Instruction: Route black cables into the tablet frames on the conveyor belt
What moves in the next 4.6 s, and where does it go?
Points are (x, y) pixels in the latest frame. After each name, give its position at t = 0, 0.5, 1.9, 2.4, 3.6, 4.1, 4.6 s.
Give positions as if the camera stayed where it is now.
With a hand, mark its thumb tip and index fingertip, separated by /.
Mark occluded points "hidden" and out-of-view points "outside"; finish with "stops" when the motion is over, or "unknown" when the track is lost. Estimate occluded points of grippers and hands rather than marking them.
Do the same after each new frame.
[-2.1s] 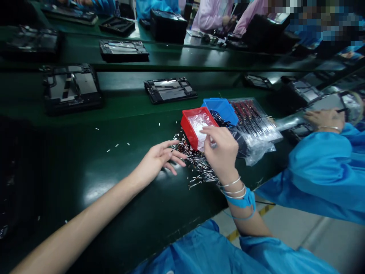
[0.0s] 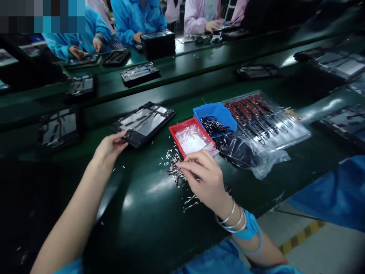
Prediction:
black tablet frame with silver panel: hidden (119, 222) (132, 207) (132, 207) (109, 212) (98, 166) (90, 134)
thin black cable: (179, 164) (128, 211) (118, 207) (121, 206) (95, 197) hidden hidden
right hand: (184, 163)/(175, 166) (127, 214)/(130, 207) (118, 200)/(119, 201) (121, 198)/(121, 199) (149, 216)/(149, 190) (231, 138)/(229, 139) (228, 132)/(226, 131)

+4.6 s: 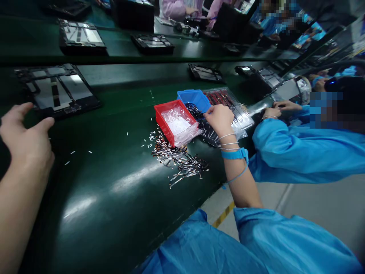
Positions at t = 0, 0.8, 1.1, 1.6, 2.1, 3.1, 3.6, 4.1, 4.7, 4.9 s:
thin black cable: (204, 119) (207, 143) (165, 163) (149, 162) (166, 135) (143, 158) (152, 155) (166, 151) (74, 241) (77, 240)
left hand: (58, 115)/(27, 94) (135, 148)/(139, 141) (164, 172)/(168, 171) (152, 166)/(159, 159) (139, 154)/(141, 140) (103, 187)/(109, 153) unknown
right hand: (208, 115)/(206, 115) (212, 132)/(213, 137) (162, 155)/(165, 158) (152, 163)/(148, 160) (166, 129)/(164, 132) (146, 157)/(140, 161) (155, 153)/(150, 156) (162, 145)/(165, 142) (73, 236)/(80, 223) (79, 228)/(79, 226)

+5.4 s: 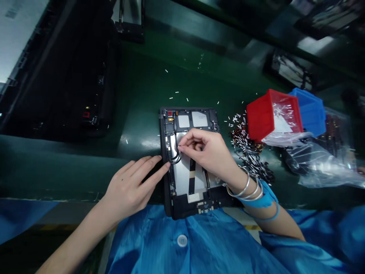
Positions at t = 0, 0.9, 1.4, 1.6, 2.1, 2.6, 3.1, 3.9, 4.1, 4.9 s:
thin black cable: (176, 156) (190, 188) (201, 213) (222, 189) (248, 182) (231, 180) (236, 183) (235, 174) (235, 174) (217, 155)
left hand: (152, 176)/(168, 166) (169, 182)/(177, 181) (202, 186)/(204, 192) unknown
right hand: (180, 148)/(181, 149) (205, 216)/(201, 216) (203, 226)/(198, 228) (247, 230)/(226, 221) (311, 170)/(312, 168) (309, 167)/(312, 169) (273, 176)/(275, 178) (246, 170)/(253, 177) (245, 169)/(253, 172) (225, 150)/(220, 154)

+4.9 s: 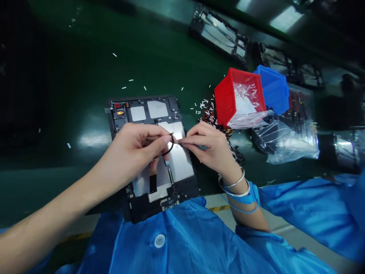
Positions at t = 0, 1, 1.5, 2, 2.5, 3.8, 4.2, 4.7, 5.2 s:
thin black cable: (170, 148) (176, 163) (179, 166) (182, 164) (184, 154) (182, 151) stops
left hand: (174, 140)/(172, 154) (182, 154)/(173, 168) (186, 153)/(176, 173) (189, 151)/(178, 171) (188, 158)/(181, 170) (183, 152)/(188, 158) (179, 152)/(178, 163) (180, 153)/(179, 165) (183, 153)/(179, 165)
right hand: (183, 141)/(178, 145) (183, 152)/(180, 156) (188, 154)/(182, 162) (185, 153)/(184, 154) (188, 152)/(186, 155) (186, 152)/(184, 155) (185, 152)/(182, 157) (183, 153)/(177, 154) (185, 150)/(181, 156)

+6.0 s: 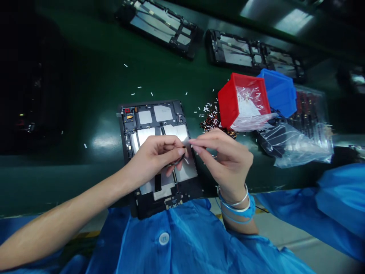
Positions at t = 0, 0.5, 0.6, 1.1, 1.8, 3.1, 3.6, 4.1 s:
black tablet frame with silver panel: (159, 24) (159, 24) (159, 24) (159, 24) (159, 24) hidden (204, 13) (202, 37)
black tablet frame with silver panel: (235, 50) (235, 50) (235, 50) (235, 50) (235, 50) (235, 50) outside (267, 1)
thin black cable: (185, 151) (185, 151) (185, 151) (184, 153) (185, 158) (197, 127) (200, 137) (209, 143)
left hand: (188, 150)/(185, 160) (191, 153)/(188, 158) (189, 152)/(188, 158) (182, 151)/(187, 159) (189, 153)/(193, 156) unknown
right hand: (196, 146)/(189, 143) (186, 148)/(185, 149) (186, 148)/(186, 149) (185, 149)/(187, 149) (191, 153)/(183, 149) (215, 130)/(208, 129) (220, 137)/(214, 134) (225, 141)/(217, 139)

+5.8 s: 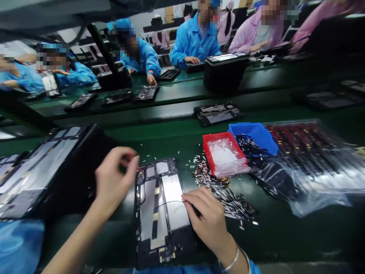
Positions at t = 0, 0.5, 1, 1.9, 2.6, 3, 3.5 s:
black tablet frame with silver panel: (218, 113) (219, 111) (206, 135) (147, 244) (160, 230) (164, 222) (164, 222)
thin black cable: (171, 202) (187, 192) (195, 185) (193, 196) (196, 200) (156, 207) (136, 243)
left hand: (153, 149)/(152, 147) (202, 111)/(199, 114) unknown
right hand: (188, 197)/(181, 200) (204, 193)/(198, 189) (208, 188)/(202, 187) (189, 191)/(193, 193) (186, 201)/(189, 207) (154, 222)/(148, 224) (139, 240)/(137, 246)

